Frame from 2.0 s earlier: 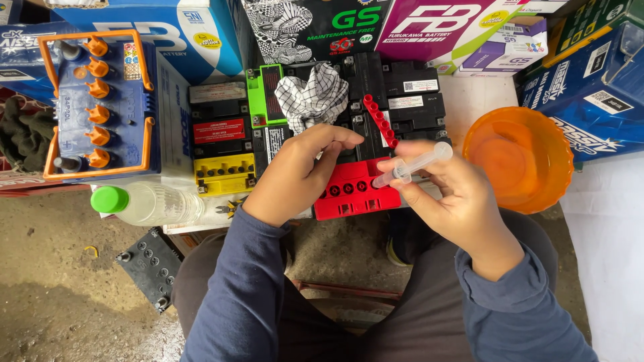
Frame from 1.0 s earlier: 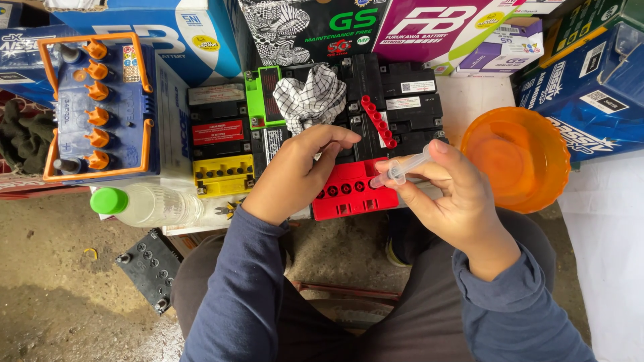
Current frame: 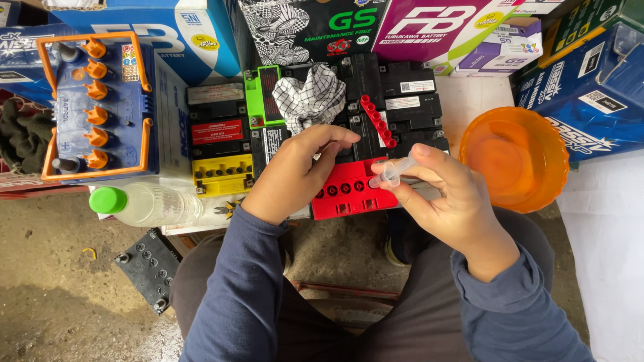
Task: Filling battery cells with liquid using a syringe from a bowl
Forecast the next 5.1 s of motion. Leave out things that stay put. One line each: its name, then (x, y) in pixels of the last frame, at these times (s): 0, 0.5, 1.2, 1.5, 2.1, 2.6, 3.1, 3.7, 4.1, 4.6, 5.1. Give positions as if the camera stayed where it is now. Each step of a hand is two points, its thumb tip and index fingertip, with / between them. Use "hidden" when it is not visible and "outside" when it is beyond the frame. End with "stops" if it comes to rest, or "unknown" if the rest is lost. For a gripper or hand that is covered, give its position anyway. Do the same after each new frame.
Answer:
clear plastic syringe: (393, 173) (392, 173) (392, 173) (392, 173) (395, 175) (407, 169) (420, 158) (428, 150) (417, 161) (399, 167) (392, 168)
left hand: (334, 146)/(356, 141) (334, 145)/(356, 140) (335, 145)/(355, 140) (334, 146)/(355, 141) (336, 145)/(355, 141) (337, 144)/(355, 141) (338, 242)/(337, 147) (322, 226)/(332, 161) (328, 225)/(336, 160) stops
right hand: (392, 187)/(415, 150) (394, 187)/(416, 151) (393, 186)/(417, 153) (394, 188)/(417, 156) (391, 188)/(421, 136) (404, 180)/(402, 145) (411, 170)/(423, 136) (419, 160)/(434, 128) (411, 172)/(422, 142) (392, 179)/(398, 154) (383, 180)/(378, 162)

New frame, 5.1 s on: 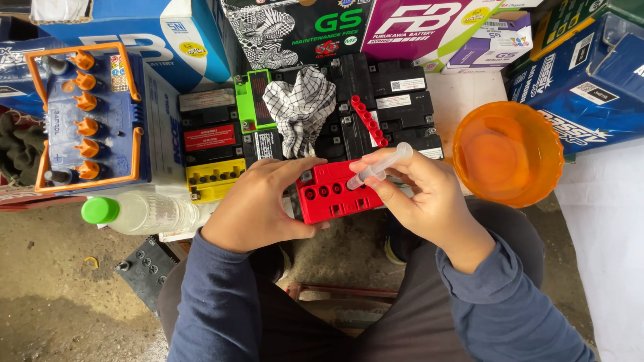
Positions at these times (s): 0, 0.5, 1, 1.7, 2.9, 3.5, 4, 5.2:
clear plastic syringe: (378, 168) (377, 168) (372, 171) (370, 171) (365, 175) (363, 176) stops
right hand: (370, 180)/(364, 162) (374, 182)/(421, 123) (376, 181)/(389, 137) (374, 182)/(377, 139) (373, 181)/(368, 150) (370, 178)/(364, 154) (369, 183)/(365, 160) (356, 182)/(358, 157)

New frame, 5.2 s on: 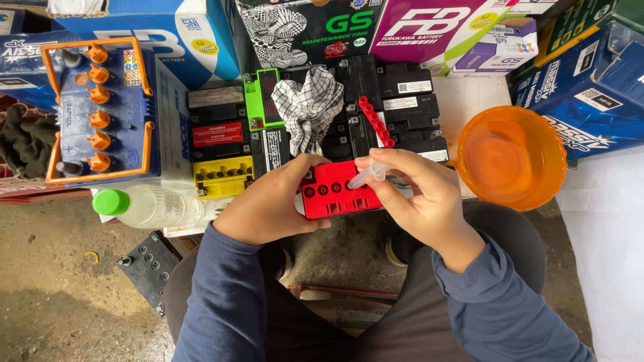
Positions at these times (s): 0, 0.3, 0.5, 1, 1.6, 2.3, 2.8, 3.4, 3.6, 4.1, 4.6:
left hand: (327, 228)/(329, 162) (330, 231)/(331, 159) (339, 219)/(335, 148) (357, 184)/(365, 158) (360, 186)/(366, 173) (358, 185)/(363, 172) (358, 187)/(363, 171) (357, 186)/(364, 173) (358, 187)/(365, 174) (356, 187)/(367, 169) (347, 179)/(355, 152)
right hand: (367, 180)/(369, 155) (363, 179)/(361, 157) (359, 185)/(357, 162) (367, 175)/(357, 157) (369, 179)/(360, 167) (373, 179)/(364, 164) (376, 174)/(370, 160) (386, 170)/(378, 153) (388, 168)/(379, 151) (370, 188)/(379, 151) (365, 188)/(381, 156)

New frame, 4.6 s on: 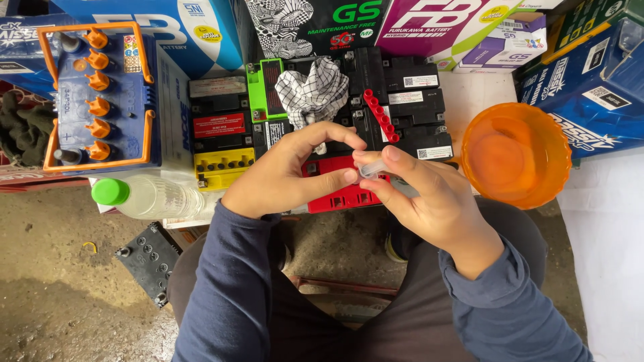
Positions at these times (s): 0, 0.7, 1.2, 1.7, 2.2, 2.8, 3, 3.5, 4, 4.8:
clear plastic syringe: (371, 169) (364, 171) (363, 172) (371, 169) (431, 152) (454, 119) (453, 119) (439, 118) (448, 130) (518, 153)
small red-topped battery with six open cells: (348, 184) (348, 184) (348, 184) (348, 184) (348, 184) (360, 192) (361, 192) (360, 192) (357, 184) (354, 181)
left hand: (354, 174)/(362, 146) (319, 166)/(357, 145) (321, 172)/(358, 150) (324, 172)/(359, 149) (356, 235)/(351, 129) (332, 217)/(362, 148) (331, 212)/(364, 149) (328, 213)/(363, 149) (344, 221)/(353, 137) (397, 206)/(392, 159)
right hand: (371, 183)/(390, 151) (366, 182)/(373, 158) (367, 182)/(367, 161) (375, 179)/(375, 146) (442, 159)/(453, 132) (457, 122)/(469, 105) (456, 126)/(466, 112) (442, 133)/(449, 131) (454, 136)/(456, 115) (522, 164)/(536, 152)

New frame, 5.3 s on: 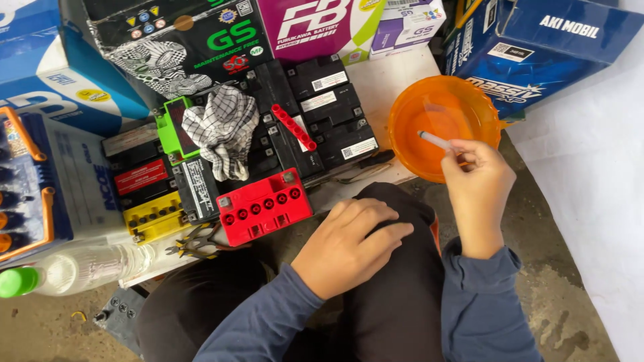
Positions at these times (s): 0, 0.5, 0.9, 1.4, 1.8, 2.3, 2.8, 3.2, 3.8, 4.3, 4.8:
left hand: (398, 237)/(409, 225) (413, 197)/(411, 174) (417, 150)/(433, 135) (425, 148)/(433, 132) (470, 164)/(454, 154) (466, 161)/(448, 152) (455, 160)/(444, 156) (456, 165)/(446, 158) (456, 159)/(449, 159) stops
right hand: (452, 154)/(452, 144) (441, 156)/(444, 149) (440, 149)/(445, 144) (442, 149)/(451, 148) (465, 163)/(469, 153) (451, 162)/(467, 158) (446, 165)/(465, 158) (448, 169)/(464, 160) (444, 168)/(466, 155) (440, 169)/(463, 164) (441, 169)/(463, 163)

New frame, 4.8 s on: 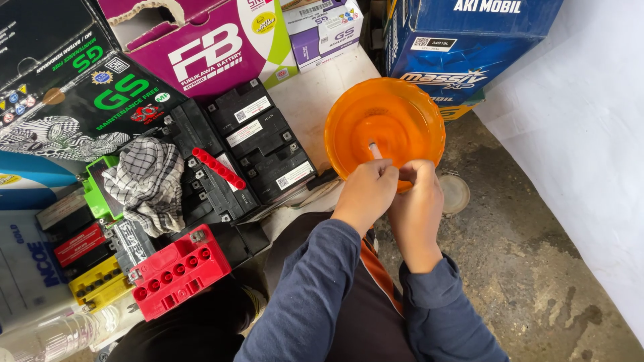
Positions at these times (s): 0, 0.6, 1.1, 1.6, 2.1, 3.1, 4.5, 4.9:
clear plastic syringe: (377, 155) (378, 154) (378, 154) (379, 153) (378, 151) (378, 152) (395, 164) (394, 163)
left hand: (393, 169)/(393, 165) (387, 167)/(394, 169) (387, 166)/(393, 171) (388, 167)/(396, 176) (389, 168)/(396, 178) (388, 168)/(395, 174) (378, 164)/(382, 137) (377, 156)/(384, 146)
right hand: (390, 180)/(409, 172) (387, 180)/(409, 179) (385, 181)/(410, 184) (385, 182)/(410, 187) (383, 184)/(411, 188) (384, 192)/(411, 196) (415, 180)/(441, 178) (411, 177)/(437, 179)

